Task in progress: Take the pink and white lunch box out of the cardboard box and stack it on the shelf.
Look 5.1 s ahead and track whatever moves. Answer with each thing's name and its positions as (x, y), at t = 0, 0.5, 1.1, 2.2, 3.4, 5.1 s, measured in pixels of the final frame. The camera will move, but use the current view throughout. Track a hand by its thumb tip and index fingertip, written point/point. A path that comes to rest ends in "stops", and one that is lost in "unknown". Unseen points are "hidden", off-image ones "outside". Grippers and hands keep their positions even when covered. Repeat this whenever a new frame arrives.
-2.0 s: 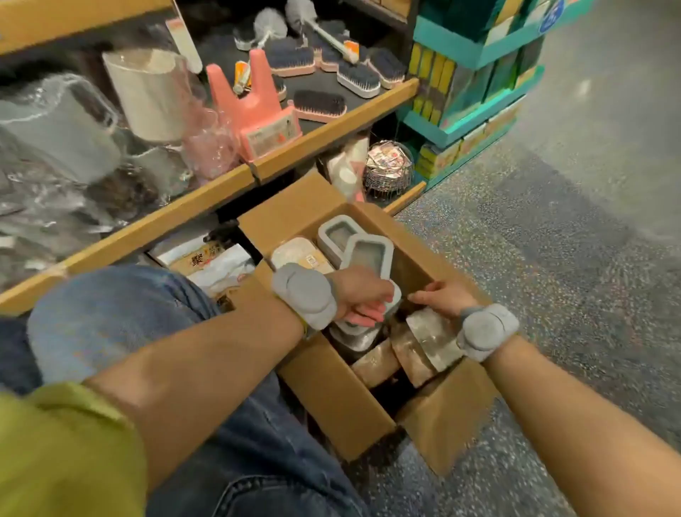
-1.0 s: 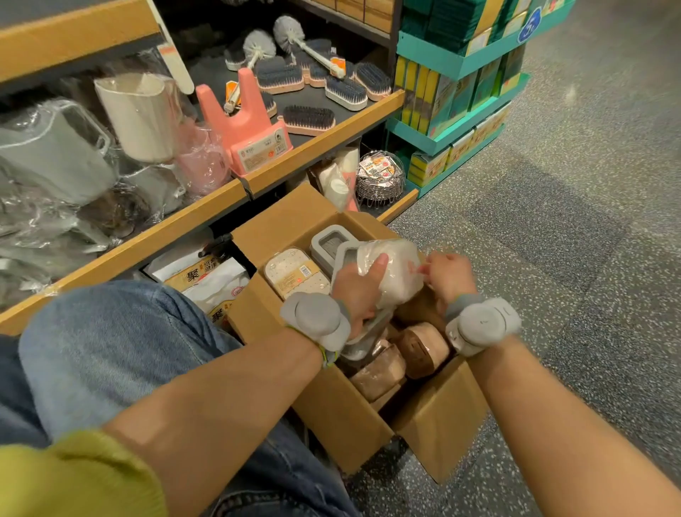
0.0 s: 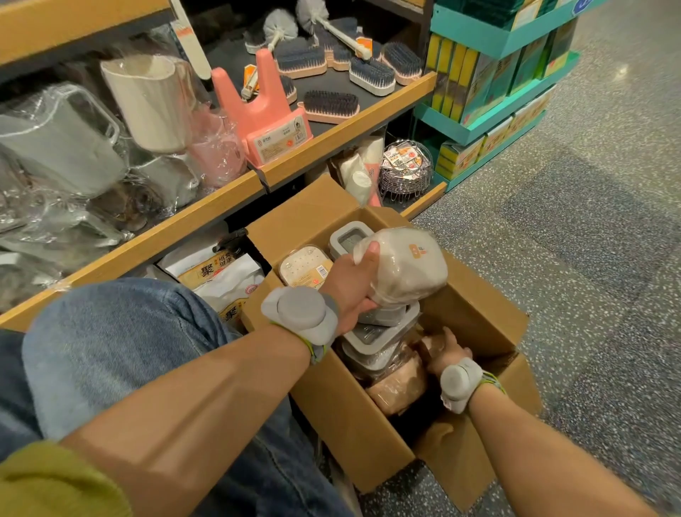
white lidded lunch box: (404, 264) (395, 265) (396, 263) (392, 217) stops
pink lidded lunch box: (431, 348) (419, 341) (435, 340) (402, 301) (242, 213) outside
pink lidded lunch box: (399, 385) (399, 385) (399, 385) (399, 385) (406, 389) outside
left hand: (374, 241)/(381, 254) (375, 261)/(352, 263) (366, 256)/(350, 263) (391, 260)/(375, 259) (199, 167)/(214, 184) outside
right hand: (427, 360)/(444, 328) (420, 342)/(426, 336) (426, 323)/(456, 319) (467, 290)/(467, 270) (382, 371)/(389, 342) outside

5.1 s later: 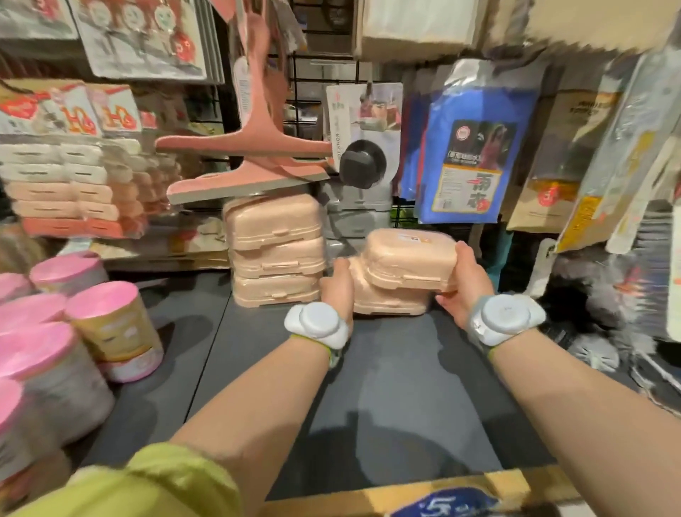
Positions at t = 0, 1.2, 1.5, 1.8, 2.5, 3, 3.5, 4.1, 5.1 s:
pink lidded lunch box: (410, 258) (382, 257) stops
left hand: (344, 263)/(344, 277) (368, 293)/(372, 294) (528, 355)/(556, 378) outside outside outside outside outside outside
right hand: (456, 242)/(442, 251) (444, 241)/(443, 269) (613, 294)/(576, 331) outside outside outside outside outside outside

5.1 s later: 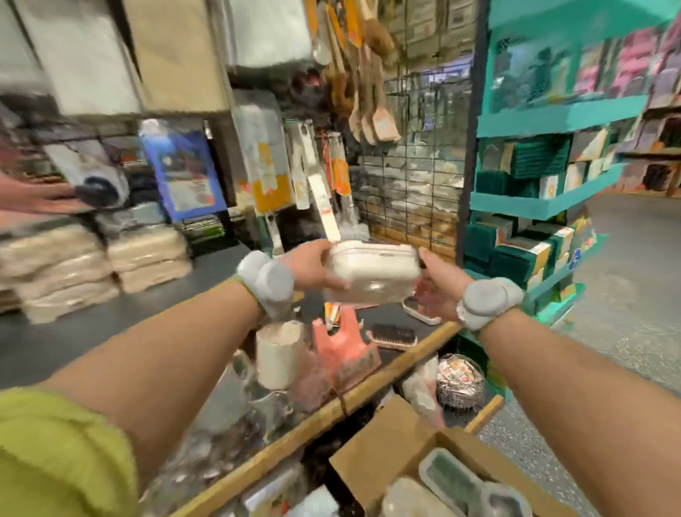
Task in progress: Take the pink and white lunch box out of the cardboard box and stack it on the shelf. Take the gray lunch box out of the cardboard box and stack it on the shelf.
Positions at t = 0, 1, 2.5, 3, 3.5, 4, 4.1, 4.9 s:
white lidded lunch box: (372, 272) (149, 224) (130, 224) stops
gray rectangular lunch box: (500, 503) (500, 503) (500, 503) (500, 503) (500, 503) outside outside outside
left hand: (349, 284)/(337, 255) (105, 223)/(113, 233) (104, 236)/(115, 239) (244, 289)/(244, 294) (434, 467)/(441, 486) (449, 515)/outside outside outside
right hand: (419, 252)/(406, 274) (171, 220)/(178, 225) (173, 220)/(181, 240) (287, 281)/(295, 307) (467, 459)/(476, 468) outside outside outside

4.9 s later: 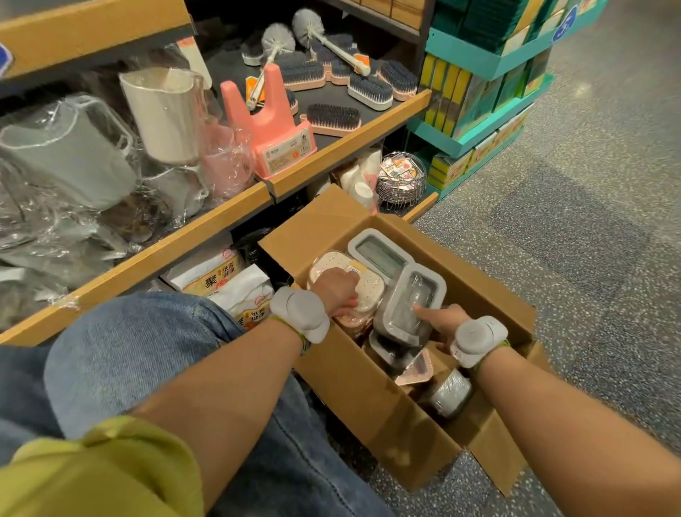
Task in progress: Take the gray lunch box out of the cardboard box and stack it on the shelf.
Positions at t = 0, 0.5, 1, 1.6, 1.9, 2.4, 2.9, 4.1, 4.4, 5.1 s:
gray rectangular lunch box: (411, 303) (414, 298) (382, 254) (360, 241) (357, 252) (351, 246) (287, 173) outside outside outside
gray rectangular lunch box: (389, 350) (389, 350) (389, 350) (392, 329) (391, 328) (391, 332) (378, 242) outside outside outside
left hand: (354, 276)/(354, 283) (371, 273)/(365, 287) (396, 270)/(387, 268) (354, 246)/(328, 248) (349, 240)/(322, 244) (301, 227)/(315, 253) (233, 131)/(244, 158) outside outside outside
right hand: (412, 308)/(425, 318) (426, 296)/(432, 306) (398, 257)/(388, 275) (401, 308)/(406, 317) (400, 316)/(412, 321) (400, 316)/(414, 320) (423, 196)/(424, 232) outside outside outside

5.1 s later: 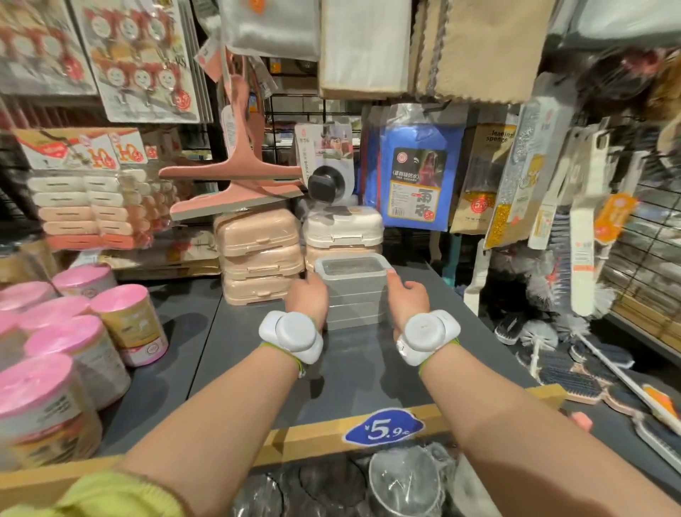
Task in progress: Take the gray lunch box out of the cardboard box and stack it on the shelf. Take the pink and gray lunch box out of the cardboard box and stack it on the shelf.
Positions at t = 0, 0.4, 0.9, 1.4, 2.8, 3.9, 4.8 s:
gray rectangular lunch box: hidden hidden hidden outside (589, 443) (353, 253) (399, 314)
left hand: (311, 277)/(312, 288) (436, 318)/(451, 348) outside outside (503, 380)/(473, 353) (320, 261)/(331, 264) unknown
right hand: (389, 269)/(388, 284) (550, 331)/(526, 363) outside outside (597, 402)/(561, 398) (390, 241)/(392, 253) outside

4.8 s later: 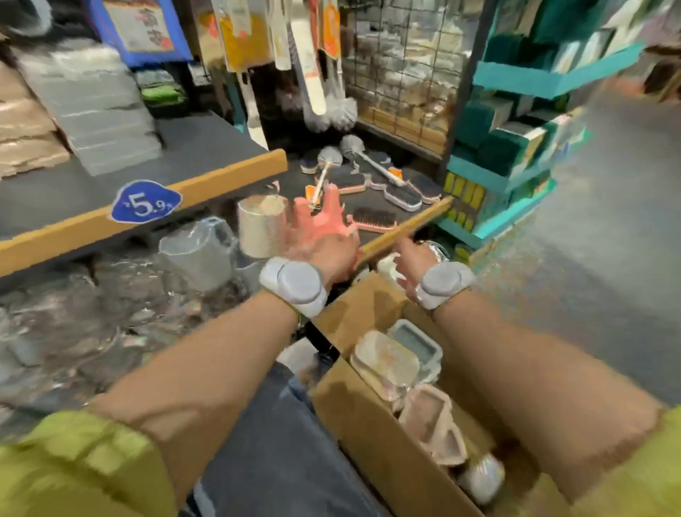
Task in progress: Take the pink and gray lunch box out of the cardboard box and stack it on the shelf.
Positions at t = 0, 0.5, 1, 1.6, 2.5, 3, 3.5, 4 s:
pink open-top lunch box: (425, 416) (425, 416) (425, 416) (424, 415) (446, 390) (462, 367) (438, 341) (432, 330)
right hand: (393, 236)/(392, 252) (433, 358)/(433, 374) (428, 360)/(421, 370) (424, 397)/(432, 411) (457, 375)/(453, 399) (475, 360)/(457, 360) (456, 385)/(446, 402) (425, 406)/(436, 434)

